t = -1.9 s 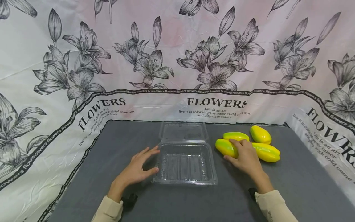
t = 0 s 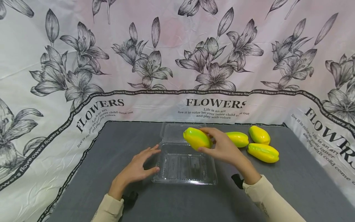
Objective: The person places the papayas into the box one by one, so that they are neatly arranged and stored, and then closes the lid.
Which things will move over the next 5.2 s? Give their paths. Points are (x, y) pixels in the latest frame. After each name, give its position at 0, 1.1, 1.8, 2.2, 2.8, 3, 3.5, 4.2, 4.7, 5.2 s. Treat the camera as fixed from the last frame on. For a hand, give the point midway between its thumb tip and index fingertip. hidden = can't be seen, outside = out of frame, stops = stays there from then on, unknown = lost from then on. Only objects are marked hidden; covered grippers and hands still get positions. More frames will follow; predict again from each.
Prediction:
yellow-green papaya: (197, 139) (171, 148) (171, 153) stops
right hand: (201, 139) (174, 148) (175, 152) (175, 152) (176, 153) (175, 152) (176, 151) (200, 137) (223, 137) (238, 138)

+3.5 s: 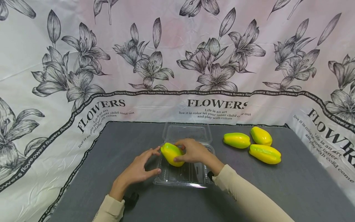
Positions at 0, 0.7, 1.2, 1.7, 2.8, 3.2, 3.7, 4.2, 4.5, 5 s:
yellow-green papaya: (265, 154) (265, 154) (265, 154) (265, 154) (265, 154) (265, 153) (264, 152) (259, 152) (250, 150) (222, 153)
right hand: (177, 152) (201, 138) (224, 138) (240, 139) (261, 145) (262, 149) (262, 149) (257, 148) (249, 146) (222, 148)

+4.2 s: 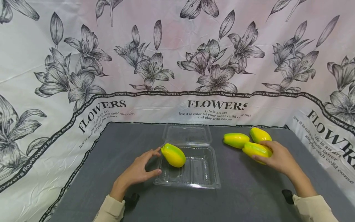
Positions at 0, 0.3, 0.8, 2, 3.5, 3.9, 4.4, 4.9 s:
yellow-green papaya: (257, 152) (248, 149) (220, 152) (176, 167) (171, 171) stops
right hand: (256, 148) (248, 146) (222, 149) (179, 165) (175, 170) (174, 171) (180, 165) (202, 154)

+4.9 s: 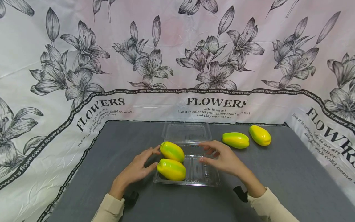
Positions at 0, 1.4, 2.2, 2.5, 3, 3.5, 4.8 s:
yellow-green papaya: (236, 140) (236, 140) (236, 139) (238, 139) (223, 137) (199, 153) (198, 157)
right hand: (201, 152) (245, 137) (237, 139) (239, 139) (226, 138) (203, 152) (221, 145)

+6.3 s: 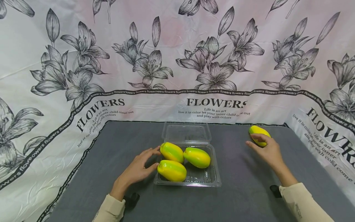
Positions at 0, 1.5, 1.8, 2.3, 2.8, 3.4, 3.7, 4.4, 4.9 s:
yellow-green papaya: (260, 134) (260, 135) (260, 135) (259, 135) (261, 136) (255, 134) (246, 133) (224, 139) (213, 151)
right hand: (251, 138) (261, 129) (261, 129) (262, 132) (264, 134) (257, 131) (249, 131) (228, 138) (216, 151)

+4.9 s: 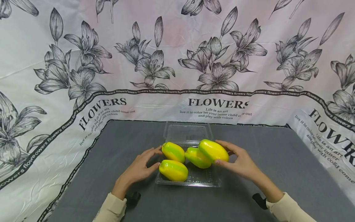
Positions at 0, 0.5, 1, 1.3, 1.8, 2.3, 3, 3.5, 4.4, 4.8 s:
yellow-green papaya: (214, 152) (202, 166) (201, 171) stops
clear plastic box's hinged lid: (188, 132) (188, 132) (188, 132) (188, 132) (188, 132) (188, 132) (188, 132) (188, 133) (189, 123) (191, 123)
right hand: (218, 151) (206, 165) (205, 167) (205, 169) (212, 153) (218, 139) (217, 133) (213, 132) (217, 129) (222, 130)

